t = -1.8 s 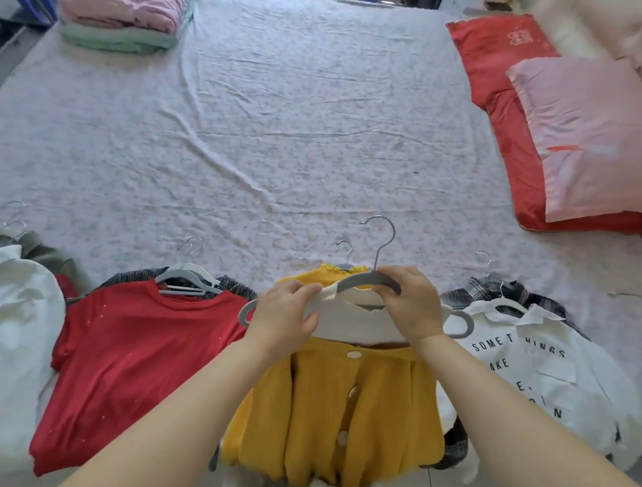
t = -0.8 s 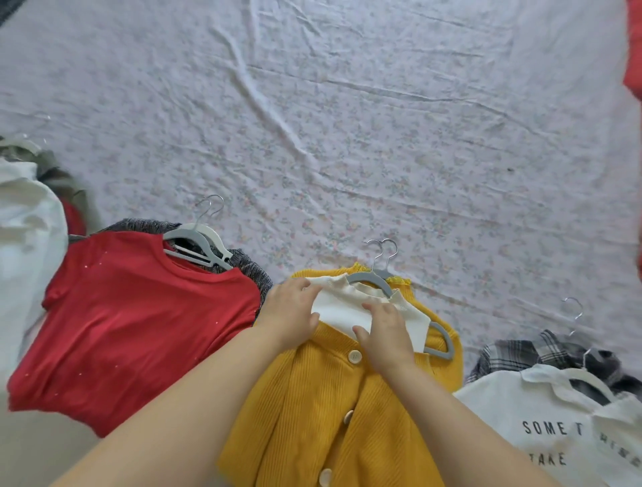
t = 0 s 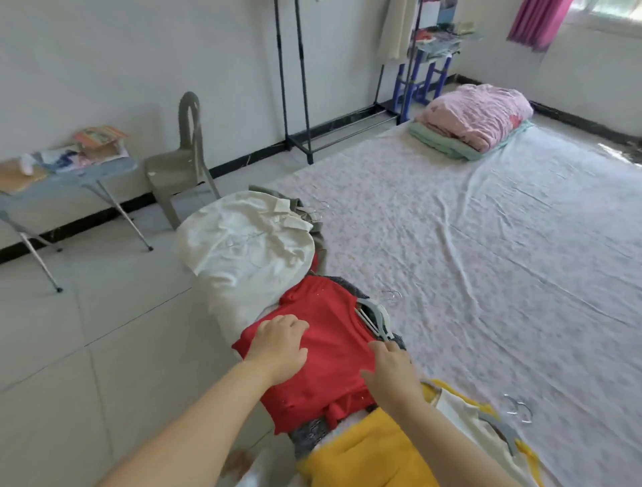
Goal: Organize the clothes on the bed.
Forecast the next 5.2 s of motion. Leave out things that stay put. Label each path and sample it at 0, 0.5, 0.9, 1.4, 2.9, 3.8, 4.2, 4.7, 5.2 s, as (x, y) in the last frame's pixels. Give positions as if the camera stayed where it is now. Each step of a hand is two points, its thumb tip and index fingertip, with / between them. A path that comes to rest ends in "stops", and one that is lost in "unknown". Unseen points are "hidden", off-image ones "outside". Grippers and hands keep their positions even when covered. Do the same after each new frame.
plain white collared shirt on hanger: (251, 256) (251, 256) (251, 256) (251, 256) (251, 226) (170, 195) (126, 243) (23, 428) outside
left hand: (308, 343)/(309, 317) (166, 279)/(176, 261) (175, 234)/(185, 223) (210, 189)/(221, 184) (254, 190)/(265, 182) (191, 153)/(205, 158) (155, 200)/(165, 202) (59, 387)/(60, 393) outside
right hand: (360, 362)/(369, 334) (226, 294)/(237, 273) (220, 252)/(232, 239) (249, 208)/(262, 202) (285, 207)/(287, 201) (202, 179)/(202, 161) (144, 228)/(138, 212) outside outside

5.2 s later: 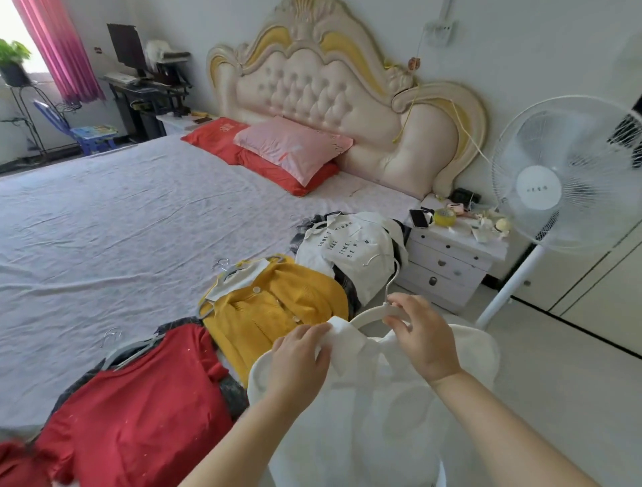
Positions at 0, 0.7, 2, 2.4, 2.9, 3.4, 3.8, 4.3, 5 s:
plain white collared shirt on hanger: (366, 417) (398, 306) (357, 289) (354, 300) (357, 248) stops
left hand: (326, 336)/(329, 314) (392, 219)/(388, 208) (320, 204)/(312, 201) (314, 210)/(302, 208) (298, 207)/(282, 205) (276, 268)/(250, 271) (229, 362)/(192, 371) outside outside
right hand: (385, 319)/(386, 300) (422, 206)/(420, 197) (328, 193)/(324, 191) (326, 205)/(321, 203) (310, 202)/(300, 200) (284, 246)/(266, 244) (247, 317)/(218, 316) (101, 433)/(63, 440) outside

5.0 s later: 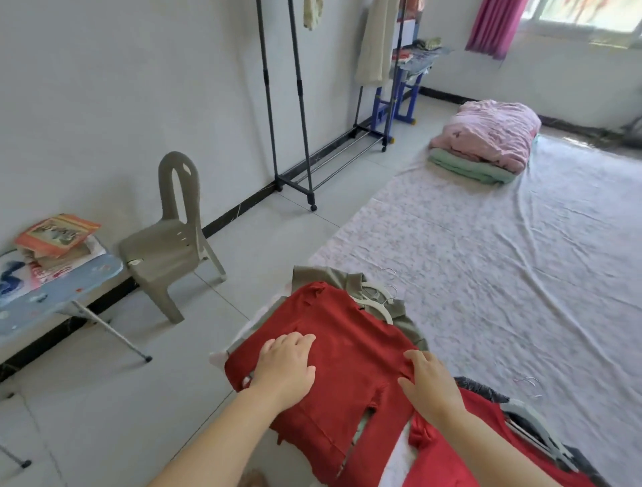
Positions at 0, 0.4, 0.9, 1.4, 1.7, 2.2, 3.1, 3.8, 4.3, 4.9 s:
dark red ribbed sweater on hanger: (336, 367) (336, 367) (336, 367) (343, 354) (339, 352) (307, 381) outside outside outside outside
left hand: (314, 359)/(313, 326) (305, 309)/(311, 288) (334, 295)/(338, 282) (351, 291)/(354, 279) (351, 288)/(356, 274) (310, 317)/(330, 300) outside unknown
right hand: (398, 374)/(403, 348) (380, 331)/(388, 316) (381, 308)/(386, 305) (388, 311)/(389, 307) (377, 318)/(378, 305) (347, 354)/(353, 328) unknown

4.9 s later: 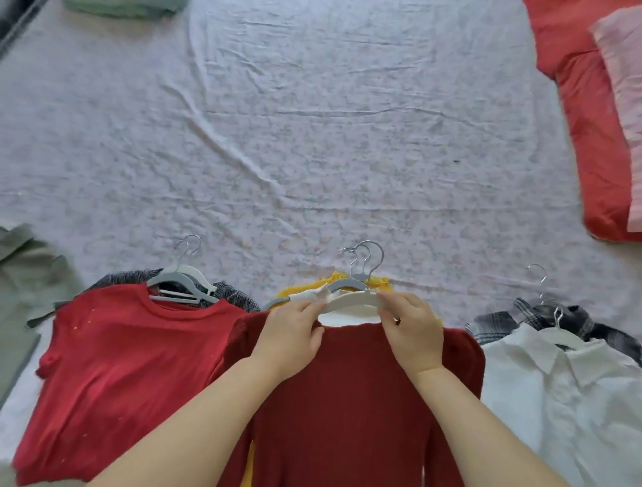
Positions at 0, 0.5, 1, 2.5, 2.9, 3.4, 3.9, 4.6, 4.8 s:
dark red ribbed sweater on hanger: (346, 412) (337, 415) (333, 369) stops
red T-shirt and grey knit top on hangers: (125, 372) (125, 372) (125, 372) (125, 372) (125, 372) (137, 364) (27, 395) outside outside
left hand: (320, 327)/(326, 300) (302, 319)/(296, 295) (186, 352)/(177, 307) (89, 308)/(97, 281) (127, 291)/(130, 266) (121, 286)/(129, 267) outside outside unknown
right hand: (384, 310)/(377, 292) (339, 324)/(344, 300) (252, 350)/(256, 314) (164, 285)/(177, 271) (183, 283)/(199, 267) (157, 290)/(162, 275) (53, 301)/(42, 282) outside unknown

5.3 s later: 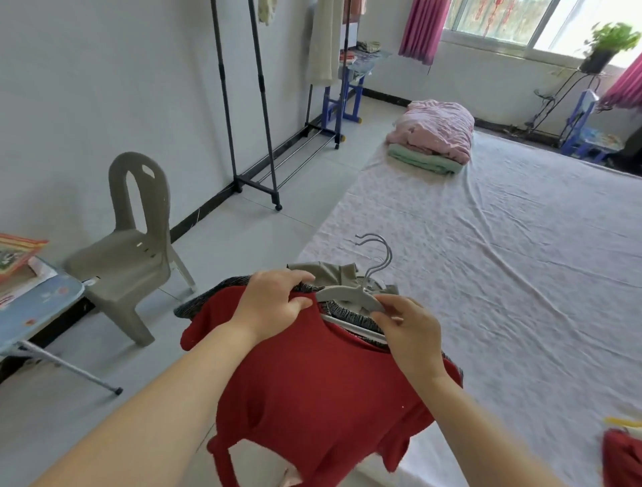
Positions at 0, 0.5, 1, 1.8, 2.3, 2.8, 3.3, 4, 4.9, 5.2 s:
red T-shirt and grey knit top on hangers: (316, 387) (338, 333) (343, 340) (350, 331) (350, 331) (350, 331) hidden hidden hidden hidden
left hand: (310, 298)/(312, 274) (344, 263)/(346, 254) (348, 269)/(348, 256) (356, 271)/(362, 257) (421, 372)/(442, 352) outside outside outside outside outside
right hand: (372, 313)/(368, 297) (379, 276)/(377, 268) (379, 281)/(383, 275) (389, 309)/(402, 300) (457, 456)/(486, 448) outside outside unknown

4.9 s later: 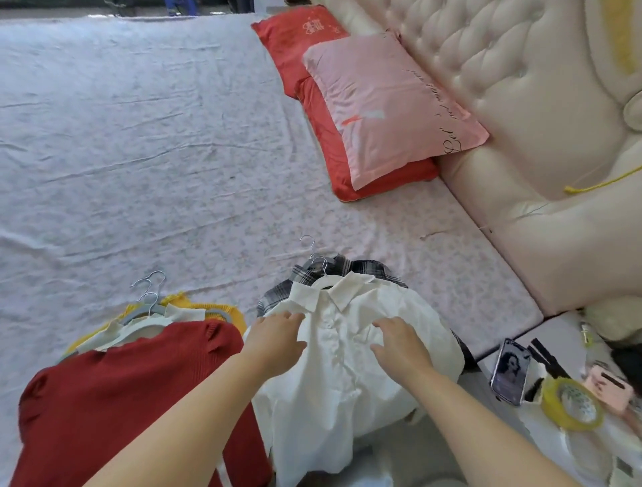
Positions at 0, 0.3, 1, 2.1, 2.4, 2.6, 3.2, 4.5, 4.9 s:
plain white collared shirt on hanger: (341, 367) (341, 367) (341, 367) (331, 324) (333, 326) (336, 329) (337, 334) hidden hidden
plaid shirt and white lettered shirt on hangers: (336, 269) (336, 269) (336, 269) (314, 269) (317, 267) (319, 271) (319, 267) hidden hidden
left hand: (306, 335)/(303, 308) (297, 294)/(291, 275) (298, 297)/(289, 285) (290, 285)/(279, 271) (298, 290)/(280, 269) (298, 291)/(288, 281) (290, 298)/(284, 278) unknown
right hand: (374, 339)/(374, 317) (347, 287)/(345, 275) (327, 286)/(329, 272) (317, 271)/(320, 248) (319, 270)/(321, 249) (325, 275)/(324, 256) (335, 273)/(333, 250) unknown

